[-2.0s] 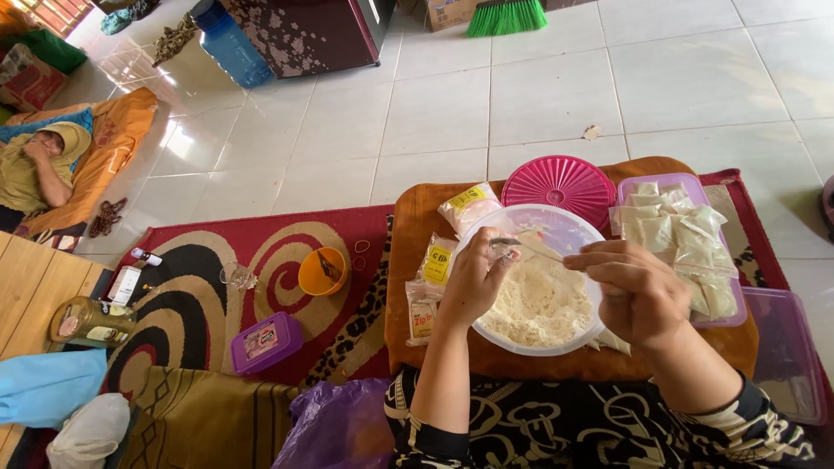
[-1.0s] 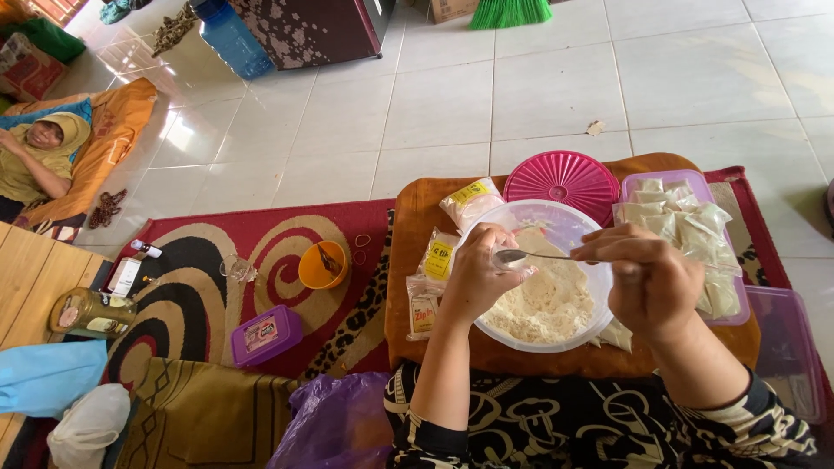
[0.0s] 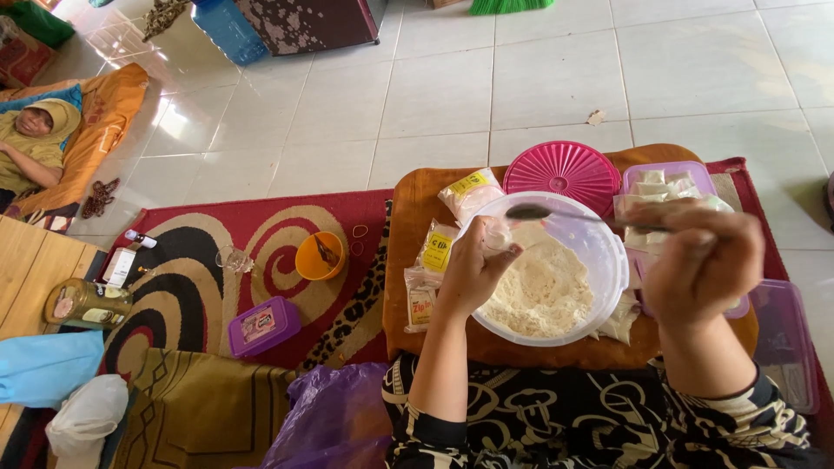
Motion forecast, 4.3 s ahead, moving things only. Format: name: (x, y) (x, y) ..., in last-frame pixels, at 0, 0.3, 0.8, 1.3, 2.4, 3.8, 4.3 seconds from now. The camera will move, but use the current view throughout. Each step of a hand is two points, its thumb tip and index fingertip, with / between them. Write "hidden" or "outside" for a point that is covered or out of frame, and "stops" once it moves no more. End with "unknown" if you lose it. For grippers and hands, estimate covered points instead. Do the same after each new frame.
metal spoon: (579, 216) (559, 242) (550, 251) (622, 218) (537, 239) (605, 217) (616, 225)
left hand: (522, 247)/(502, 238) (499, 241)/(496, 223) (518, 265)/(491, 225) (517, 243)/(501, 228) (520, 247)/(495, 222) (512, 235)/(500, 221) (516, 237)/(495, 213)
right hand: (704, 223)/(687, 211) (582, 217)/(573, 216) (573, 209)/(562, 217) (692, 187)/(681, 192) (577, 257)/(589, 257) (659, 183)/(643, 191) (662, 191)/(653, 191)

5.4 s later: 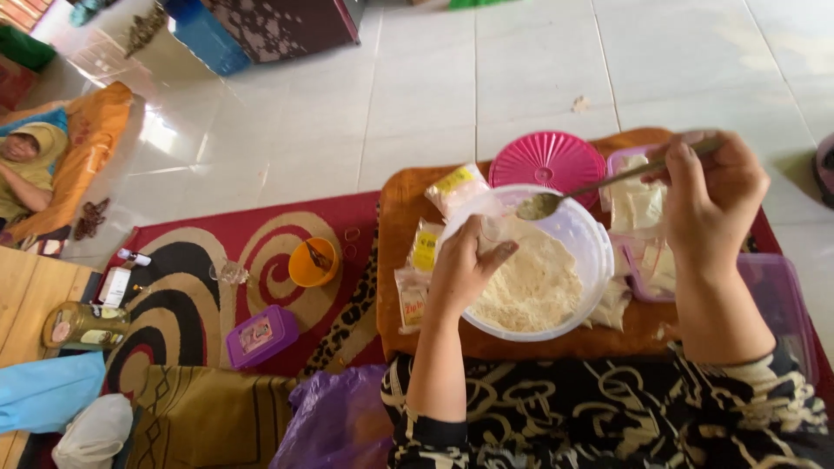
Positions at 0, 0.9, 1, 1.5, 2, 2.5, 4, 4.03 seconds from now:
metal spoon: (612, 179) (537, 240) (551, 235) hidden hidden hidden hidden hidden
left hand: (515, 245)/(494, 234) (509, 244)/(488, 223) (505, 244)/(488, 231) (506, 239)/(486, 235) (505, 238)/(487, 232) (519, 251)/(494, 211) (474, 230)/(461, 226) (474, 230)/(461, 226)
right hand: (677, 148)/(674, 149) (591, 254)/(592, 267) (629, 257)/(626, 269) (540, 256)/(549, 261) (508, 237)/(512, 216) (515, 215)/(511, 223) (507, 230)/(505, 227) (506, 231)/(505, 227)

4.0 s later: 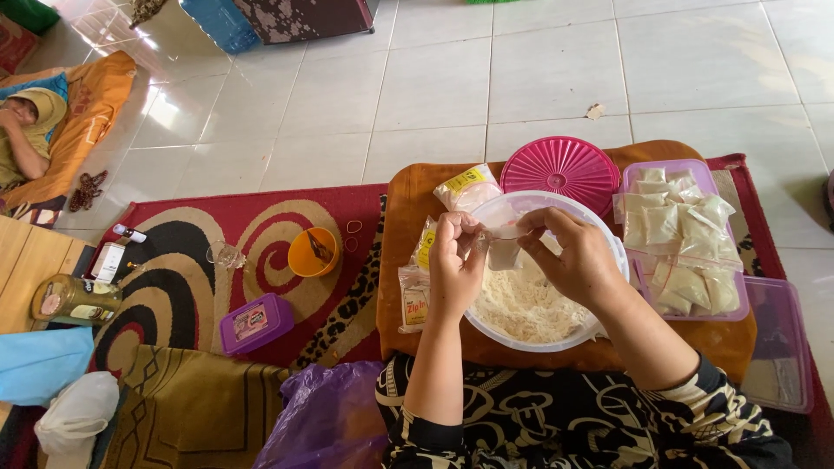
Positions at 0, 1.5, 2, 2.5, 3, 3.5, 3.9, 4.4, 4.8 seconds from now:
small clear zip bag with powder: (504, 250) (517, 241) (515, 236) (517, 248) (520, 249) (516, 246) (518, 237) (614, 279) (611, 332)
left hand: (490, 232)/(476, 227) (501, 239)/(476, 228) (500, 241)/(473, 232) (505, 247)/(474, 244) (513, 244)/(486, 248) (504, 245)/(478, 245) (523, 258)/(497, 215) (443, 240)/(422, 236) (371, 318)/(354, 316)
right hand: (523, 235)/(522, 231) (536, 231)/(542, 214) (528, 236)/(539, 206) (518, 248)/(521, 207) (520, 243)/(526, 227) (530, 237)/(530, 233) (536, 228)/(535, 235) (627, 267)/(624, 262) (648, 251)/(660, 232)

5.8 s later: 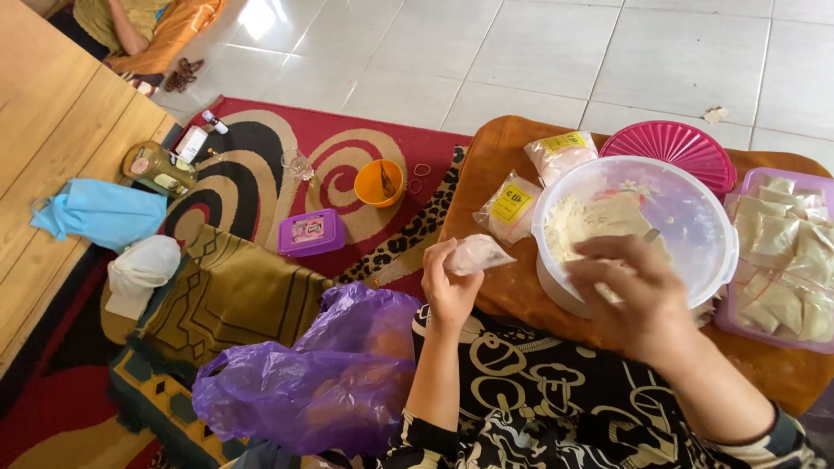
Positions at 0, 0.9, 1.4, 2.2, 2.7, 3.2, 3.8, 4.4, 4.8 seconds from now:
pack of zip bags with red-lettered label: (477, 254) (487, 281) (495, 278) (503, 270) (491, 256) stops
small empty clear zip bag: hidden hidden hidden (629, 217) (648, 210) (629, 204) (628, 213) (636, 215) (627, 208)
left hand: (475, 265)/(454, 241) (499, 282)/(468, 274) (500, 281)/(469, 271) (505, 244)/(502, 204) (638, 210)/(654, 187) (619, 198)/(612, 180) (631, 201)/(606, 184) (624, 194)/(611, 190) (623, 186)/(625, 187)
right hand: (575, 275)/(573, 272) (499, 298)/(488, 280) (502, 294)/(500, 275) (664, 206)/(662, 198) (674, 206)/(672, 196) (631, 223)/(631, 214) (659, 203)/(659, 199) (669, 202)/(669, 206) (645, 205)/(650, 192)

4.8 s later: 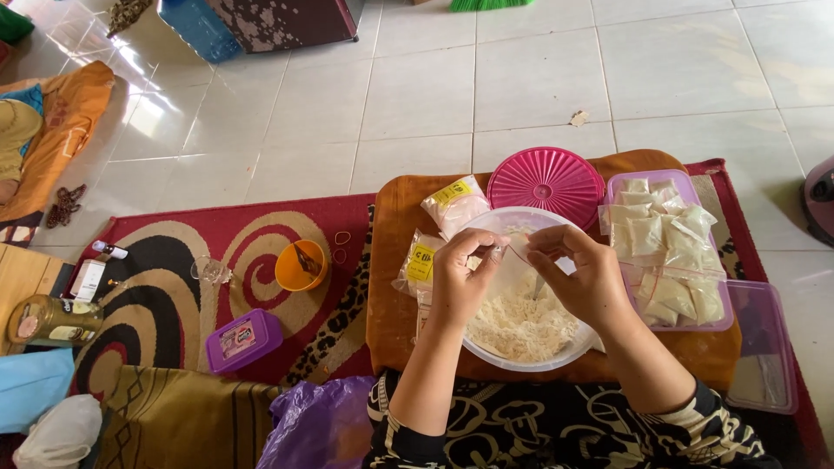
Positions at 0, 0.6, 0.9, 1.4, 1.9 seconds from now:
left hand: (506, 243)/(507, 245) (488, 231)/(480, 216) (535, 255)/(515, 245) (534, 264)/(524, 253) (537, 264)/(525, 255)
right hand: (530, 254)/(531, 242) (558, 239)/(561, 231) (546, 249)/(546, 233) (536, 257)/(548, 229) (532, 259)/(549, 227)

